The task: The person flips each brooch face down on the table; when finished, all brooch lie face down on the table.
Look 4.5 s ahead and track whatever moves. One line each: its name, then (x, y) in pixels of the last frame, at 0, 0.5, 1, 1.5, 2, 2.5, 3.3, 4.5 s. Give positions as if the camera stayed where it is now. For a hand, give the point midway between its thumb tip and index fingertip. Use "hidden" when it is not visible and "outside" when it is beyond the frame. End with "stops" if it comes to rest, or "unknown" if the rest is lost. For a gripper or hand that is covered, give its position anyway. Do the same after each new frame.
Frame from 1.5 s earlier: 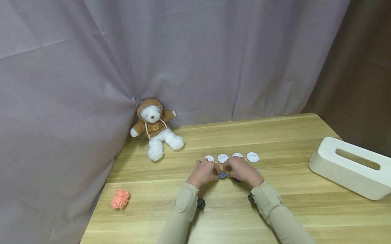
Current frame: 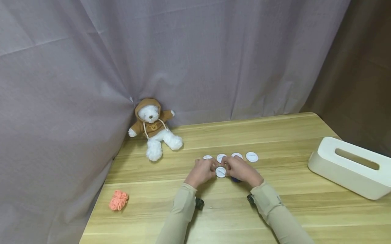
left hand: (224, 170) (223, 174) (224, 174) (225, 170) (230, 165) (235, 172) (238, 178) (237, 173)
right hand: (230, 170) (231, 171) (231, 172) (232, 170) (235, 162) (242, 169) (247, 176) (245, 170)

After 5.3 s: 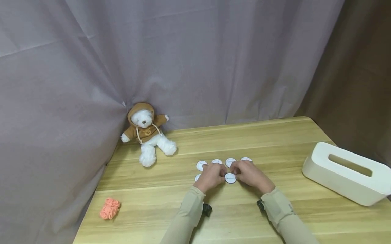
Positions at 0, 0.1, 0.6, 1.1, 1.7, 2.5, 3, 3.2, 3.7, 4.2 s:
left hand: (232, 176) (231, 176) (242, 173) (247, 180) (248, 182) (250, 178) stops
right hand: (240, 174) (241, 174) (251, 173) (259, 178) (257, 181) (257, 177) stops

